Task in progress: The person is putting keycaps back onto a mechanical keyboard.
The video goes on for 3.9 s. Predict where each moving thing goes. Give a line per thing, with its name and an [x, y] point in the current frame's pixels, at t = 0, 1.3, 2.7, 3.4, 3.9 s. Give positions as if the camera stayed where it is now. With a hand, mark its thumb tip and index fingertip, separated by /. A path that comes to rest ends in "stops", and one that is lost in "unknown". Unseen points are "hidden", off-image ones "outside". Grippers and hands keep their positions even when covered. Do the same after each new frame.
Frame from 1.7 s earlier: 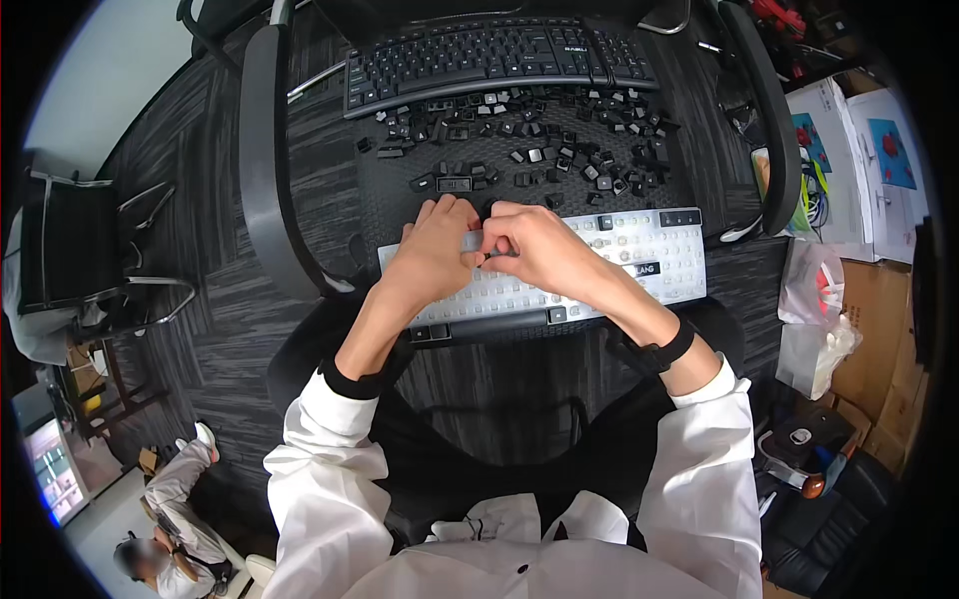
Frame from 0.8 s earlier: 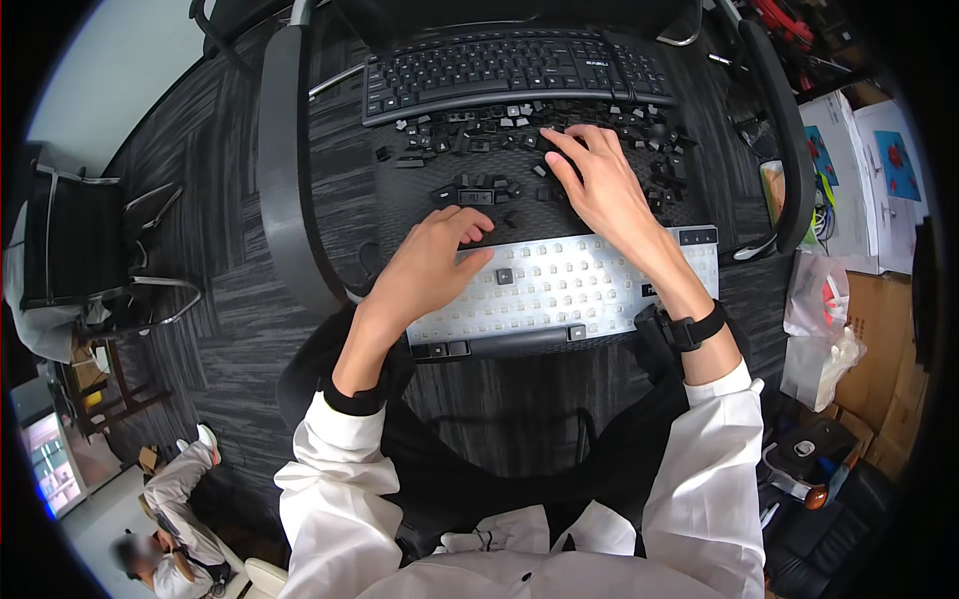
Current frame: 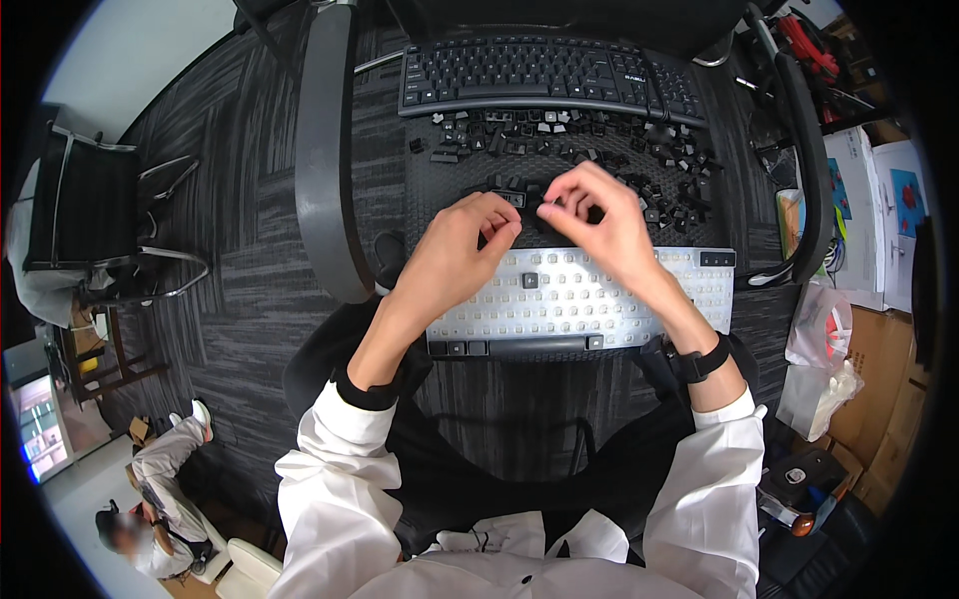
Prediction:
small square black keycap: [556, 202] [521, 277] [543, 279] [530, 281] [530, 281]
left hand: [516, 234]/[511, 218] [505, 279]/[488, 259] [508, 277]/[486, 259] [488, 236]/[475, 216] [474, 212]/[474, 198]
right hand: [543, 213]/[552, 197] [522, 294]/[524, 276] [522, 291]/[525, 277] [520, 271]/[525, 254] [538, 251]/[538, 243]

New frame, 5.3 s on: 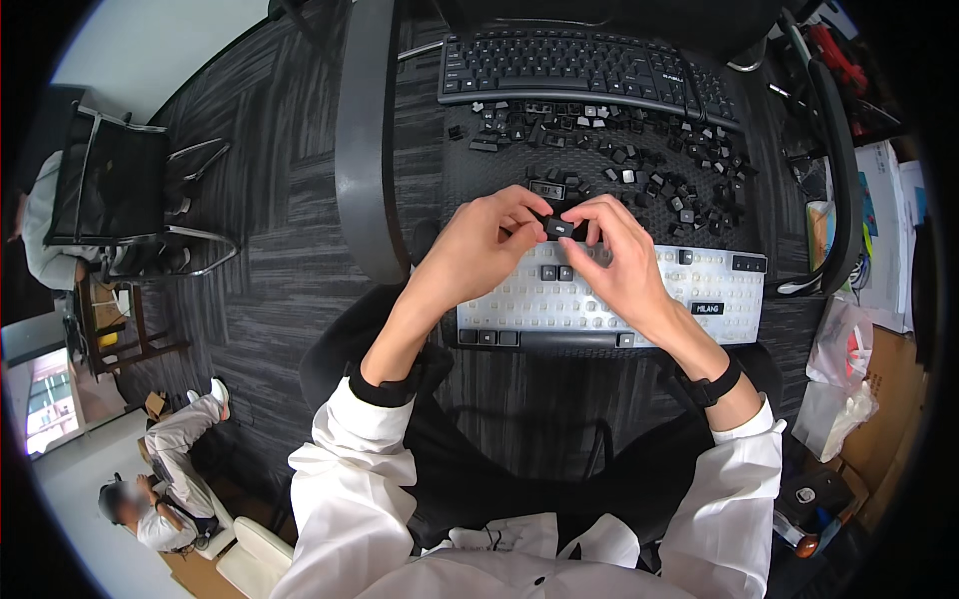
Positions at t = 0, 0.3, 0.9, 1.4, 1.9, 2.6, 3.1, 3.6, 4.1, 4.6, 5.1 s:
black Caps Lock keycap: [557, 228] [541, 251] [549, 242] [551, 240] [557, 247] [549, 245] [542, 264] [485, 305] stops
left hand: [535, 231]/[546, 214] [519, 238]/[526, 229] [534, 254]/[549, 226] [547, 252]/[554, 228] [541, 242]/[551, 228] [529, 250]/[547, 232] [527, 250]/[544, 230] [468, 300]/[494, 248] [459, 313]/[465, 290] [469, 302]/[444, 317] [469, 303]/[451, 320]
right hand: [567, 242]/[570, 215] [553, 267]/[554, 244] [567, 249]/[555, 223] [560, 257]/[558, 233] [560, 261]/[557, 235] [560, 257]/[562, 234] [553, 277]/[559, 257] [499, 318]/[501, 301] stops

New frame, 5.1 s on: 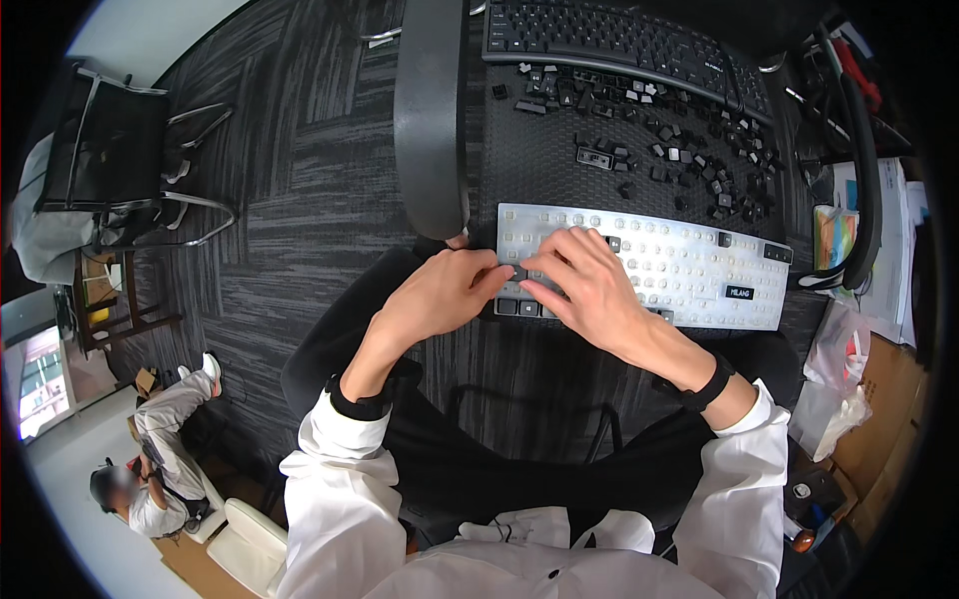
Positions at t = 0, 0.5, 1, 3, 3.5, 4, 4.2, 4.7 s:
long black Shift keycap: [593, 156] [593, 156] [593, 156] [596, 202] [579, 204] [573, 240] [537, 294] [520, 290]
left hand: [505, 272]/[482, 290] [512, 269]/[480, 287] [513, 266]/[484, 283] [586, 224]/[601, 190] [570, 212]/[574, 189] [546, 228]/[534, 228] [516, 271]/[481, 302] [511, 288]/[492, 306]
right hand: [532, 287]/[534, 269] [532, 285]/[538, 274] [530, 285]/[531, 264] [615, 197]/[609, 197] [592, 222]/[594, 199] [590, 262]/[596, 241] [558, 307]/[564, 291] [540, 304]/[545, 285]

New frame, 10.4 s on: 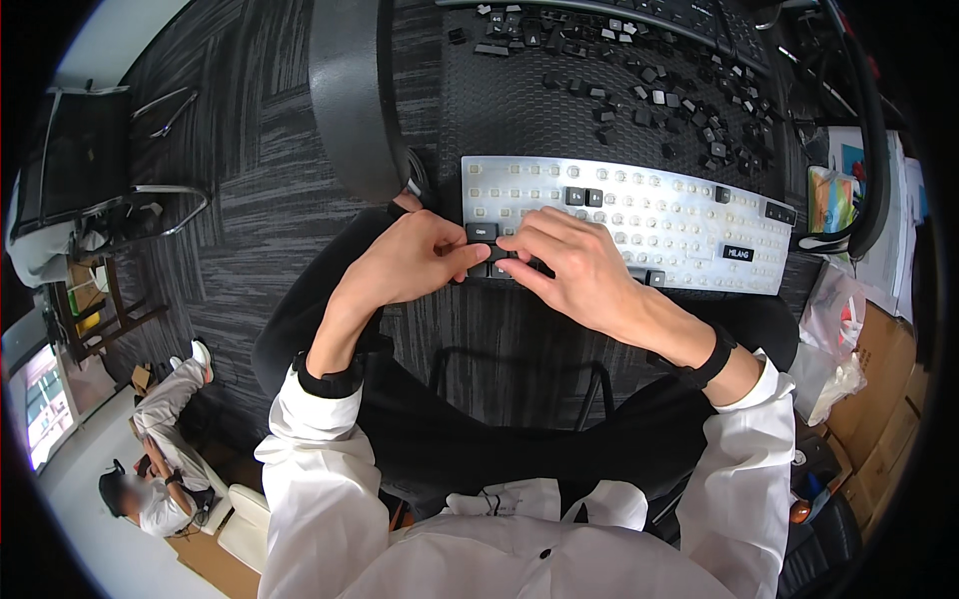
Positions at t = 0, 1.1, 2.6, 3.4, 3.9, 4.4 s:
left hand: [485, 253]/[452, 278] [477, 249]/[444, 280] [481, 273]/[449, 274] [480, 257]/[455, 271] stops

